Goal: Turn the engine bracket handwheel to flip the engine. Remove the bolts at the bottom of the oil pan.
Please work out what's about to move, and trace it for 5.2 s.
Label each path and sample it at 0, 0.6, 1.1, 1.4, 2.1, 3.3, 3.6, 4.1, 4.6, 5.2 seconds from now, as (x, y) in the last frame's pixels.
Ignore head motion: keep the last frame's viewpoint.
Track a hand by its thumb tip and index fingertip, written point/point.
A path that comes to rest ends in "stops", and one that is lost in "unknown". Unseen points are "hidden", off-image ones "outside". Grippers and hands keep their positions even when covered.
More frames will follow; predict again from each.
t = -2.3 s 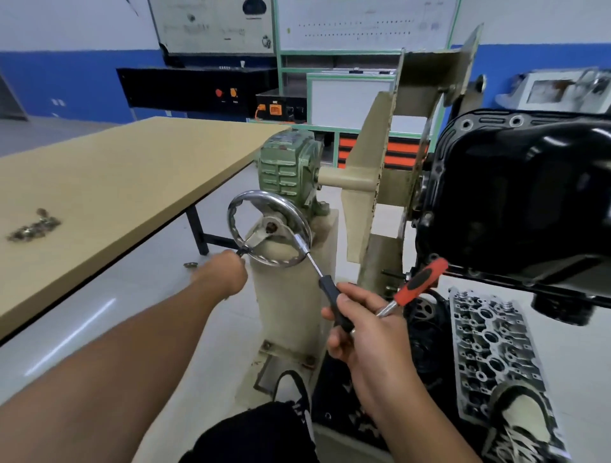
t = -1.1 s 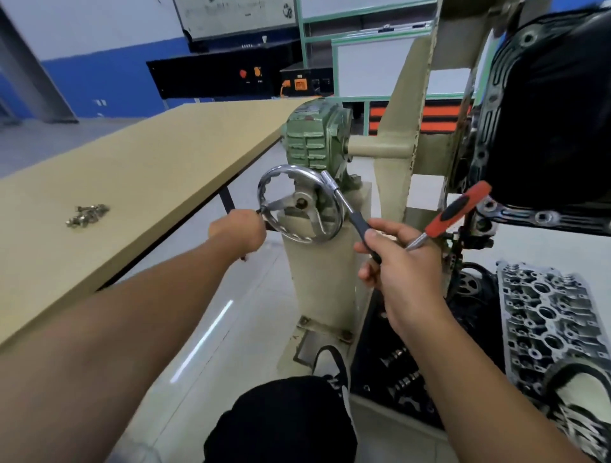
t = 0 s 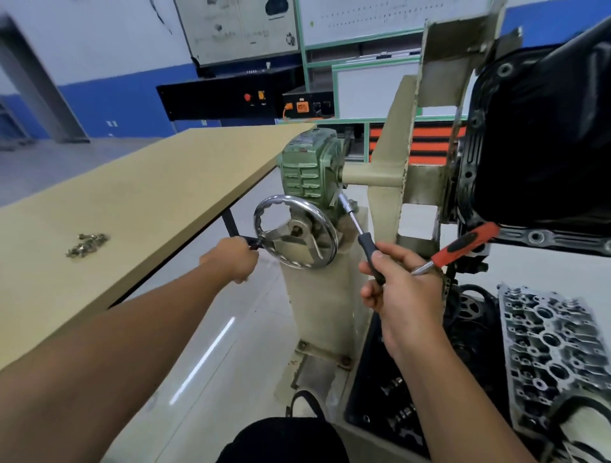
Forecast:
engine block with black oil pan: (544, 153) (559, 141) (573, 129) outside (584, 104) (552, 131) (551, 127) (561, 118) (601, 101) outside
red-handled ratchet wrench: (453, 252) (464, 273) (462, 264) (458, 265) (444, 261) (441, 263) (442, 266) (453, 269) (456, 245) outside
black-handled socket driver: (365, 239) (371, 252) (367, 247) (366, 248) (354, 246) (353, 247) (346, 250) (352, 255) (341, 242) outside
beige engine mounting bracket: (420, 162) (417, 162) (414, 164) (427, 161) (416, 160) (414, 164) (415, 158) (416, 159) (419, 154) outside
left hand: (247, 258)/(244, 271) (325, 271)/(318, 293) (249, 230)/(231, 247) (289, 223)/(274, 238) (246, 231)/(235, 251) (270, 271)/(265, 281) (291, 218)/(281, 242) (245, 228)/(238, 247) (294, 284)/(287, 301) (506, 148)/(542, 101)
right hand: (373, 256)/(374, 245) (379, 273)/(380, 260) (375, 263)/(377, 251) (373, 267)/(374, 254) (362, 263)/(363, 252) (361, 265)/(362, 252) (356, 271)/(356, 257) (364, 275)/(363, 260) (358, 266)/(356, 252) outside

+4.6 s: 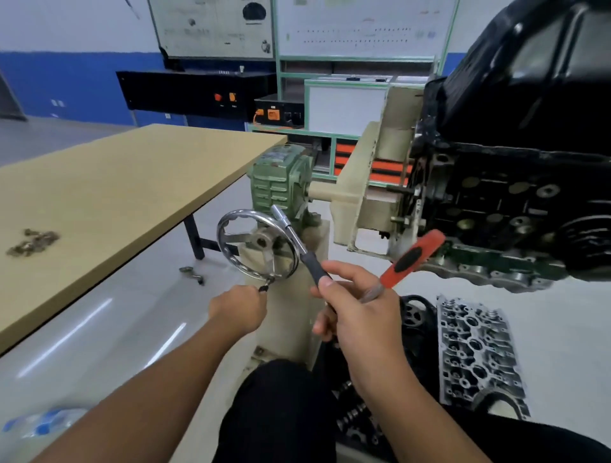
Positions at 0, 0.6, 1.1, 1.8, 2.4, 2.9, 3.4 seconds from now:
chrome handwheel: (258, 245) (275, 236) (275, 236) (275, 236) (275, 236) hidden hidden
engine block with black oil pan: (516, 158) outside stops
red-handled ratchet wrench: (403, 266) outside outside outside outside outside outside
black-handled socket driver: (308, 258) (510, 201) outside outside outside outside outside
beige engine mounting bracket: (379, 181) (500, 98) stops
left hand: (260, 291)/(252, 308) (442, 193)/(468, 161) outside outside outside outside outside
right hand: (322, 280)/(321, 268) (560, 239)/(555, 231) outside outside outside outside outside

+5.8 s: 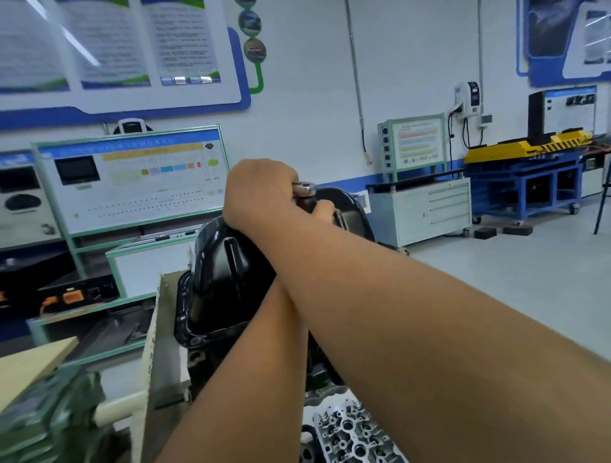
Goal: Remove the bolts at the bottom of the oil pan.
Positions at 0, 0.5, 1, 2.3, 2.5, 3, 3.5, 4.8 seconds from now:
red-handled ratchet wrench: (298, 189) (271, 190) (301, 239) (364, 216) (367, 221) (347, 191) (351, 203) (362, 229)
black-handled socket driver: (307, 203) (283, 203) (299, 262) (308, 242) (314, 244) (293, 246) stops
right hand: (241, 195)/(243, 191) (164, 210)/(202, 216) (306, 225)/(278, 229) (302, 185)/(313, 205) (315, 194)/(311, 201) (283, 188)/(282, 197) (287, 183)/(295, 199) (274, 192)/(303, 197)

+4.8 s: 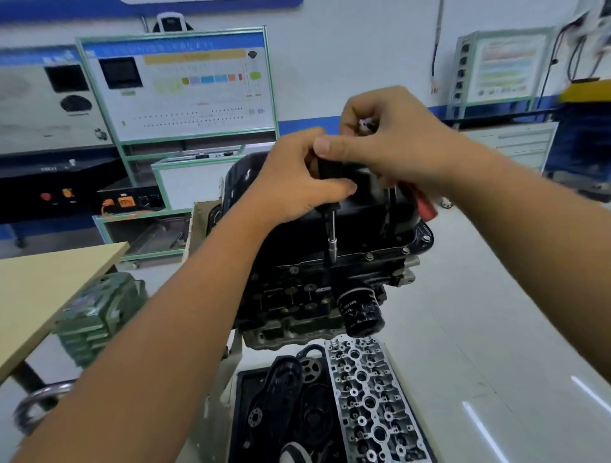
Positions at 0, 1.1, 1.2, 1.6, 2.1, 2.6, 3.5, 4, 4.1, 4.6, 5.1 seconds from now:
red-handled ratchet wrench: (416, 198) (360, 200) (354, 206) (355, 216) (359, 217) (361, 219) (358, 221) (359, 221) (361, 220) (359, 224) (353, 226)
left hand: (351, 187)/(334, 169) (326, 148)/(330, 135) (333, 147)/(319, 137) (338, 143)/(349, 145) (335, 146)/(353, 134) (347, 155)/(356, 139) (339, 161)/(322, 140) (345, 162)/(346, 140) (345, 170)/(329, 142) (341, 162)/(343, 143) (343, 157)/(350, 145)
right hand: (315, 138)/(350, 146) (318, 212)/(342, 215) (315, 214)/(336, 219) (320, 220)/(339, 234) (323, 218)/(340, 231) (320, 218)/(340, 227) (319, 218)/(331, 230) (319, 215)/(338, 231) (316, 217)/(333, 227) (317, 216)/(333, 235) (318, 216)/(338, 236)

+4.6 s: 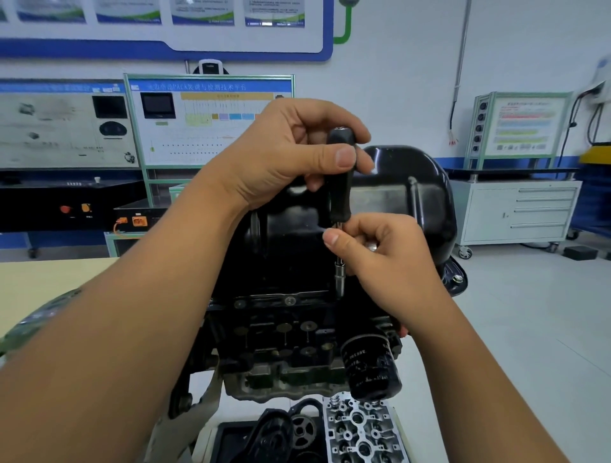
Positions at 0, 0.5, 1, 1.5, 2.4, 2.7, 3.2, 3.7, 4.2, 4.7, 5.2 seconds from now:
red-handled ratchet wrench: (374, 245) (366, 247) (373, 243) (377, 244) (373, 248) (376, 246) (417, 329) (421, 330) (415, 329) stops
left hand: (357, 159)/(361, 140) (361, 150)/(369, 141) (367, 150)/(372, 148) (375, 162)/(359, 148) (367, 157)/(354, 145) (354, 155)/(367, 144) (357, 163)/(369, 143) (360, 165)/(362, 150) (366, 162)/(357, 141) (367, 166)/(356, 145) (363, 172)/(349, 144)
right hand: (322, 232)/(341, 256) (324, 233)/(347, 257) (330, 226)/(349, 251) (322, 242)/(348, 248) (321, 241)/(341, 255) (329, 238)/(351, 255) (332, 235)/(349, 254) (331, 238)/(350, 254) (327, 233)/(346, 247) (326, 235)/(343, 242) (323, 237)/(340, 244)

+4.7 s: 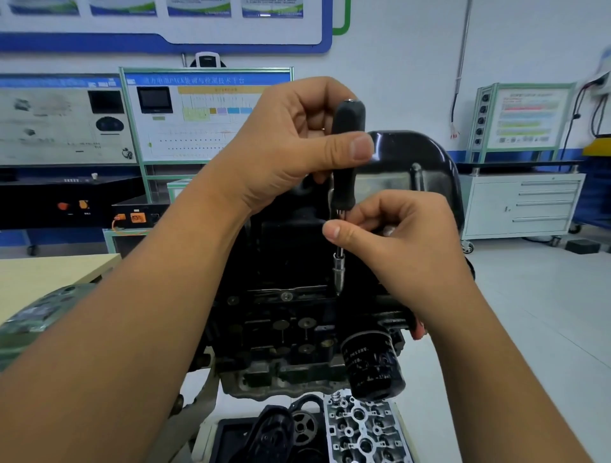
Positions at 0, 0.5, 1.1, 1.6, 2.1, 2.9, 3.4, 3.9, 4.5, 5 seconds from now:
black-handled socket driver: (344, 199) (338, 197) (343, 200) (342, 200) (343, 201) (341, 199) (347, 198) (351, 196) (361, 197) (352, 199)
left hand: (368, 148)/(356, 125) (364, 155)/(349, 124) (373, 140)/(370, 131) (358, 147)/(369, 131) (365, 162)/(369, 135) (350, 152)/(367, 131) (379, 146)/(374, 134) (381, 167)/(368, 148) (359, 218)/(356, 189) (366, 224)/(357, 193)
right hand: (324, 225)/(343, 233) (322, 227)/(340, 234) (326, 233)/(344, 247) (326, 229)/(339, 246) (325, 227)/(331, 239) (326, 220)/(337, 236) (331, 225)/(346, 236) (327, 225)/(353, 239) (331, 236)/(349, 255) (338, 236)/(358, 252)

